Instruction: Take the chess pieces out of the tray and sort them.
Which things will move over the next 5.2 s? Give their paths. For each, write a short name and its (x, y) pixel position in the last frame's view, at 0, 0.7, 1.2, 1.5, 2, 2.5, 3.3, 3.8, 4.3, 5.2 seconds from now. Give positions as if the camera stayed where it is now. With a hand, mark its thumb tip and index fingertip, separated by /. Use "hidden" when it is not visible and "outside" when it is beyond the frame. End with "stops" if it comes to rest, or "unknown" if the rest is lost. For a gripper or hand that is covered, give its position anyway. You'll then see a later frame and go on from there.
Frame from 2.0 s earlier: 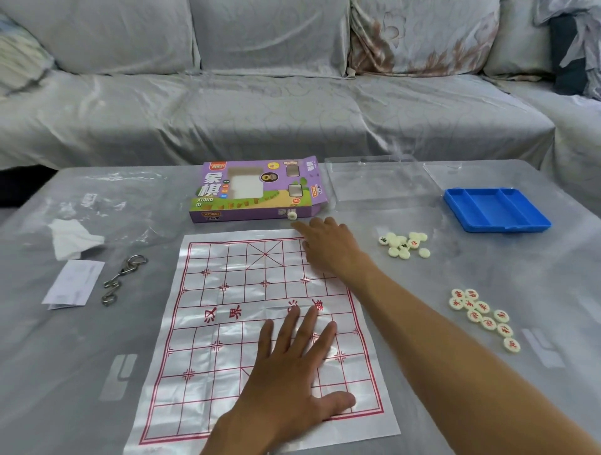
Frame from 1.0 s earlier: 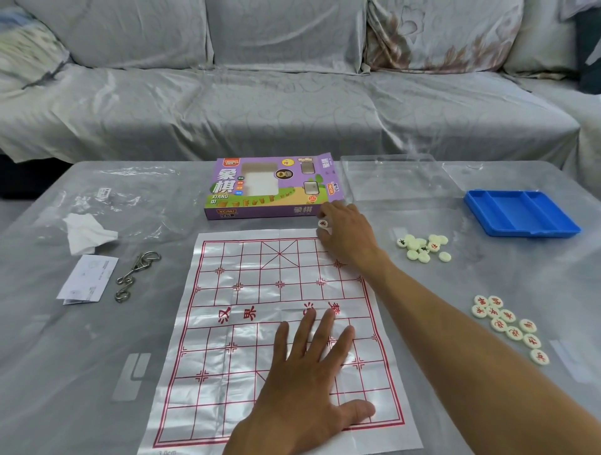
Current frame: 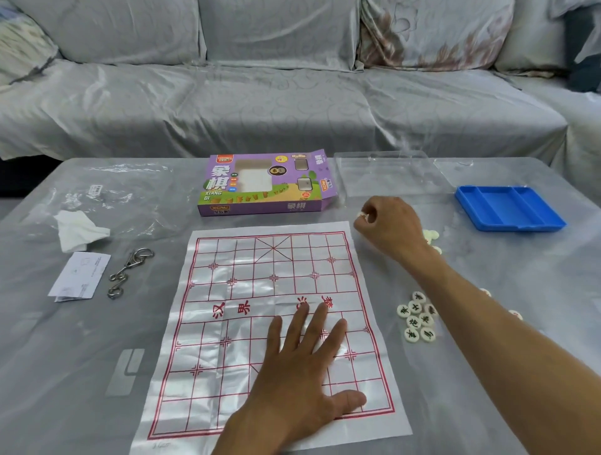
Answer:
round chess piece with black character: (363, 216) (449, 256) (457, 268) (457, 283) (445, 299) stops
round chess piece with red character: hidden hidden hidden hidden hidden (408, 253) (408, 253) (421, 260) (455, 284) hidden
right hand: (361, 217)/(365, 218) (441, 267)/(436, 250) (447, 258)/(441, 254) (447, 270)/(436, 271) (456, 313)/(454, 305) (426, 261)/(414, 247) (417, 259)/(407, 246) (426, 252)/(422, 265) (450, 256)/(443, 249) (428, 265)/(424, 267)

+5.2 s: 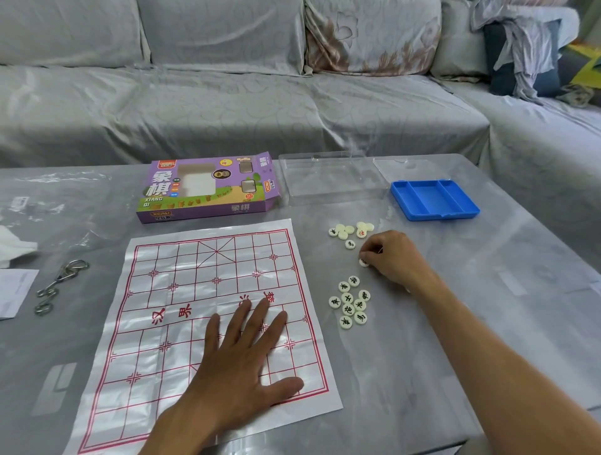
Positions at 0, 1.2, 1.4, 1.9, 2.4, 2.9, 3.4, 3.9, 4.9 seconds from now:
round chess piece with black character: (363, 262) (352, 274) stops
round chess piece with black character: (350, 244) (350, 244) (350, 244) (358, 248) (363, 251) (362, 250) (361, 250) (358, 274) (358, 274)
round chess piece with black character: hidden hidden hidden hidden hidden hidden (350, 229) (350, 230) (343, 271)
right hand: (363, 255)/(359, 258) (351, 264)/(326, 273) (383, 243)/(363, 227) (377, 253)/(354, 245) (365, 251)/(359, 246) (366, 243)/(357, 231) (361, 247)/(357, 250) (351, 246)/(343, 231) (347, 249)/(344, 248)

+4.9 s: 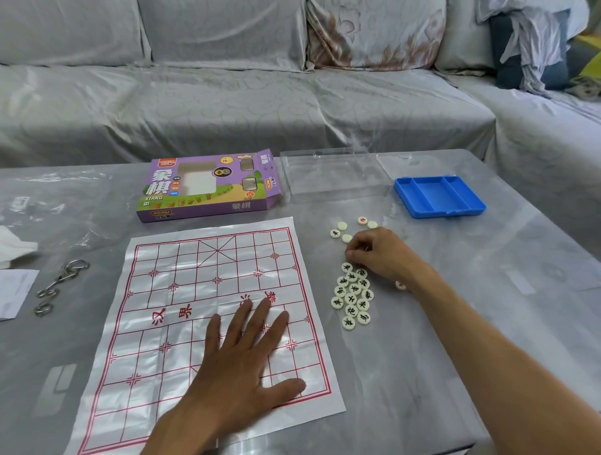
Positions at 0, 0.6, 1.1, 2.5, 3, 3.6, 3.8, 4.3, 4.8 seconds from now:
round chess piece with red character: (347, 238) (373, 253) (395, 265) hidden hidden hidden hidden hidden hidden
round chess piece with red character: (342, 225) (342, 225) (342, 225) (354, 239) (359, 251) hidden hidden hidden hidden
right hand: (350, 248)/(347, 246) (361, 238)/(359, 243) (394, 259)/(397, 262) (359, 230)/(351, 228) (365, 249)/(350, 252) (392, 296)/(390, 284) (396, 302)/(391, 295) (406, 288)/(401, 294) (406, 300)/(405, 298)

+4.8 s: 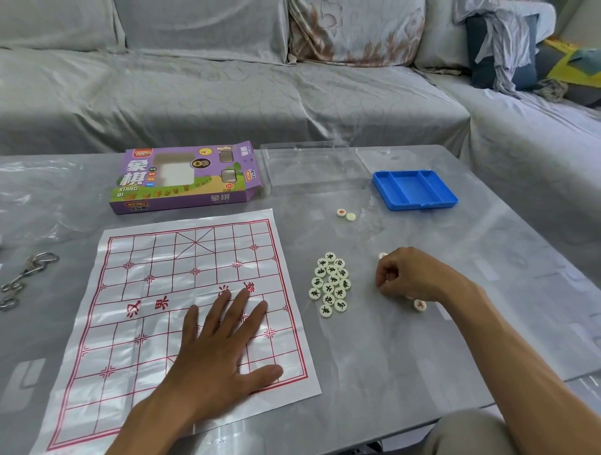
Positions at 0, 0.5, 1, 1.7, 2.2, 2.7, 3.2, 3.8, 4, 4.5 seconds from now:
round chess piece with black character: (351, 217) (349, 220) (353, 224) (348, 260) (348, 260) (348, 260) (348, 260) (348, 260) (348, 260) hidden
round chess piece with red character: (341, 212) (341, 212) (341, 212) (341, 212) (367, 252) hidden hidden hidden hidden hidden
left hand: (280, 368)/(268, 298) (281, 367)/(269, 295) (281, 362)/(267, 303) (282, 368)/(262, 321) (280, 370)/(268, 296) (279, 372)/(266, 297) (283, 368)/(269, 296) (286, 369)/(272, 297) (285, 370)/(270, 296) (281, 373)/(266, 295)
right hand: (381, 287)/(380, 286) (352, 221)/(350, 219) (356, 216)/(351, 218) (348, 221)/(337, 203) (364, 245)/(365, 246) (367, 259)/(379, 237) (374, 277)/(406, 241) (373, 249)/(380, 228) (383, 249)/(386, 236) (295, 305)/(321, 254)

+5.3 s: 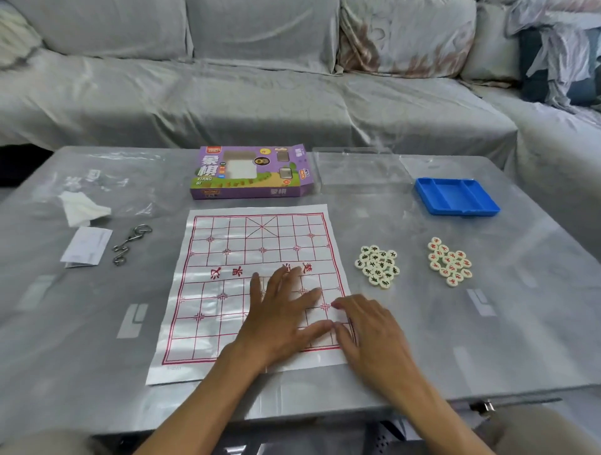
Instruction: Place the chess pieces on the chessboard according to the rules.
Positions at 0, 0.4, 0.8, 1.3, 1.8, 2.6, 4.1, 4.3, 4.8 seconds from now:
round chess piece with black character: (385, 282) (385, 282) (387, 283) (318, 318) stops
round chess piece with black character: (374, 280) (374, 280) (374, 280) (374, 280) (352, 290) (313, 308) stops
left hand: (332, 323)/(319, 283) (289, 344)/(286, 303) (273, 350)/(268, 313) stops
right hand: (335, 326)/(333, 304) (358, 309)/(356, 298) (385, 283)/(384, 283) (363, 278)/(368, 280) (312, 299)/(315, 304) (321, 304)/(327, 305) (343, 280)/(342, 279) (363, 274)/(363, 274) (361, 267)/(362, 272)

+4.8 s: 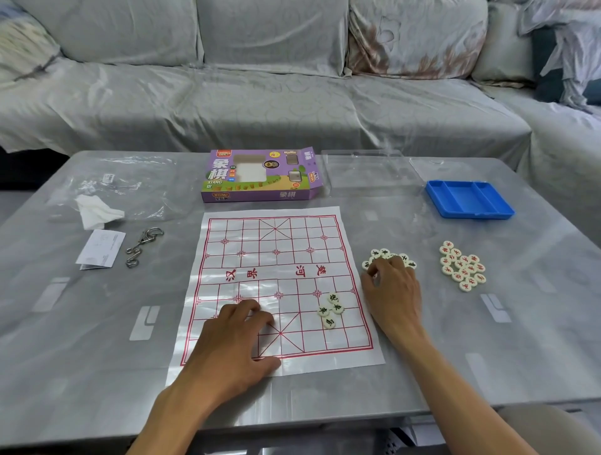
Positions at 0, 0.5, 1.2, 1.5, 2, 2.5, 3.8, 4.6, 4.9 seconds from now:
round chess piece with black character: (375, 276) (319, 293) (317, 298) stops
round chess piece with black character: (366, 265) (366, 265) (361, 267) (347, 272) (344, 270) (329, 291) stops
round chess piece with black character: hidden hidden hidden hidden hidden hidden (380, 276) (344, 290) (344, 290)
round chess piece with black character: hidden hidden hidden hidden hidden (373, 267) (373, 267) (372, 277) (346, 306)
right hand: (371, 270)/(372, 276) (322, 294)/(324, 297) (365, 268)/(361, 271) (343, 277)/(343, 274) (344, 273)/(344, 271) (331, 283)/(330, 287) (380, 277)/(383, 281) (374, 277)/(368, 274) (350, 281)/(352, 286)

